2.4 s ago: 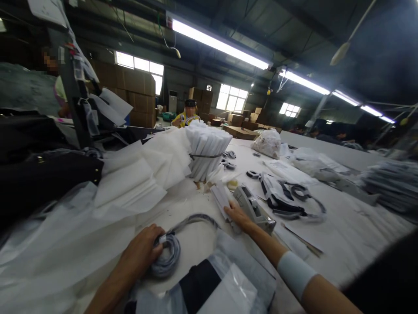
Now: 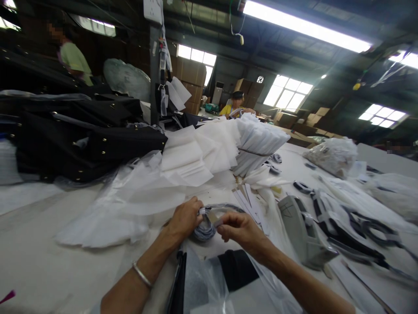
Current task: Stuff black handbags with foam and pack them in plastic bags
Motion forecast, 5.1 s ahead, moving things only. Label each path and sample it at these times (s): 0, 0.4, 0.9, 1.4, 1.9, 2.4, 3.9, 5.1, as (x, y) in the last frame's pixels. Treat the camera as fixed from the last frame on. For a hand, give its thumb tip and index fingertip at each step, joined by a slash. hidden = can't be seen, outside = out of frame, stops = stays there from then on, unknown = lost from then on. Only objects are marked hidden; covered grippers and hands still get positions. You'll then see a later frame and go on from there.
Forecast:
coiled plastic-wrapped strap: (204, 227) (206, 223) (206, 223) (205, 223) (205, 223) (205, 225) (204, 231) (209, 241)
white paper strip: (219, 223) (229, 216) (224, 222) (212, 227) (205, 208) (201, 209) (205, 211) (204, 225)
left hand: (199, 215)/(202, 212) (199, 214)/(203, 210) (199, 212)/(203, 210) (200, 212)/(204, 210) (200, 212)/(205, 205) (201, 201)/(198, 210) (206, 204)/(201, 213) (211, 233)/(210, 224)
right hand: (216, 231)/(217, 229) (227, 218)/(224, 221) (219, 228)/(221, 226) (214, 234)/(213, 236) (210, 215)/(204, 216) (210, 215)/(205, 217) (205, 215)/(211, 209) (216, 221)/(209, 224)

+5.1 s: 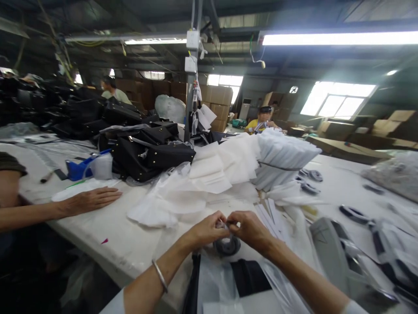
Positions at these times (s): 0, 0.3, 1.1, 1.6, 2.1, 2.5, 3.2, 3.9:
left hand: (228, 233)/(227, 226) (219, 229)/(223, 216) (219, 223)/(222, 217) (219, 221)/(221, 218) (221, 223)/(223, 217) stops
right hand: (233, 224)/(227, 226) (231, 216)/(224, 218) (227, 221)/(225, 222) (226, 221)/(223, 222) (227, 221)/(222, 224) (229, 227)/(226, 222) stops

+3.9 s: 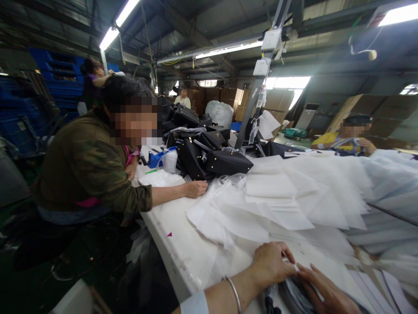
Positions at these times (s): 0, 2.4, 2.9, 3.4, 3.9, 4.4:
coiled plastic-wrapped strap: (295, 295) (296, 281) (296, 280) (297, 284) stops
white paper strip: (294, 266) (293, 261) (291, 257) (295, 260) stops
left hand: (297, 273)/(295, 264) (292, 259)/(288, 253) (289, 257)/(287, 253) (288, 258)/(289, 254) (288, 260)/(289, 256) (291, 260)/(286, 251)

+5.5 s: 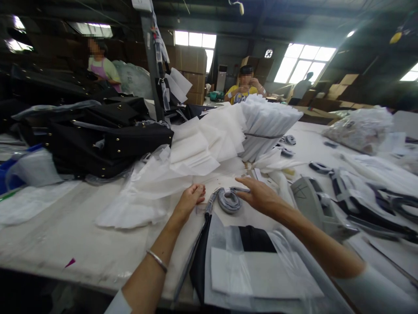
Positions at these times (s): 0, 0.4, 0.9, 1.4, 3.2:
black handbag wrapped in foam and plastic: (251, 266) (251, 266) (245, 249) (243, 243) (417, 180)
coiled plastic-wrapped strap: (229, 201) (229, 201) (229, 201) (229, 201) (415, 131)
left hand: (205, 184)/(205, 189) (211, 191)/(207, 191) (214, 264)/(218, 244) (212, 298)/(233, 271) unknown
right hand: (238, 196)/(235, 181) outside/(234, 258) outside outside outside

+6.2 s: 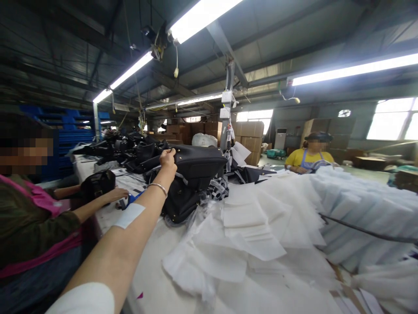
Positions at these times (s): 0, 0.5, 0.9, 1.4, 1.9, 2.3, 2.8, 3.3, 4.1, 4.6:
black handbag with gold clasp: (196, 163) (206, 153) outside outside hidden outside hidden hidden hidden hidden
left hand: (171, 147)/(171, 148) (174, 142)/(172, 144) outside outside outside outside outside outside/(269, 309) unknown

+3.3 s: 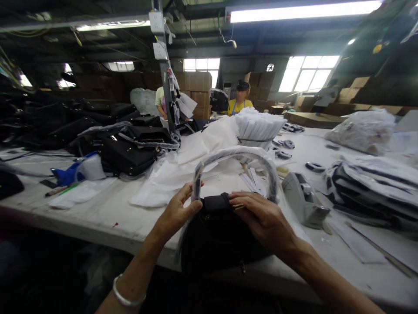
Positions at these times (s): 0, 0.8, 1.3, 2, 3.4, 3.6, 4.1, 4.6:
black handbag with gold clasp: (225, 234) (223, 234) (228, 235) (219, 235) (217, 237) (214, 235) (211, 233) (212, 231)
left hand: (201, 201)/(199, 184) (234, 230)/(232, 238) (244, 238)/(236, 230) (245, 240)/(234, 242) (246, 234)/(247, 237) (250, 231)/(251, 236) (248, 226)/(249, 227) (250, 225)/(248, 227)
right hand: (238, 211)/(228, 207) (241, 220)/(230, 216) (252, 232)/(244, 236) (243, 243)/(249, 252) (256, 225)/(256, 236) (259, 225)/(255, 232) (255, 220)/(255, 230) (254, 218)/(248, 222)

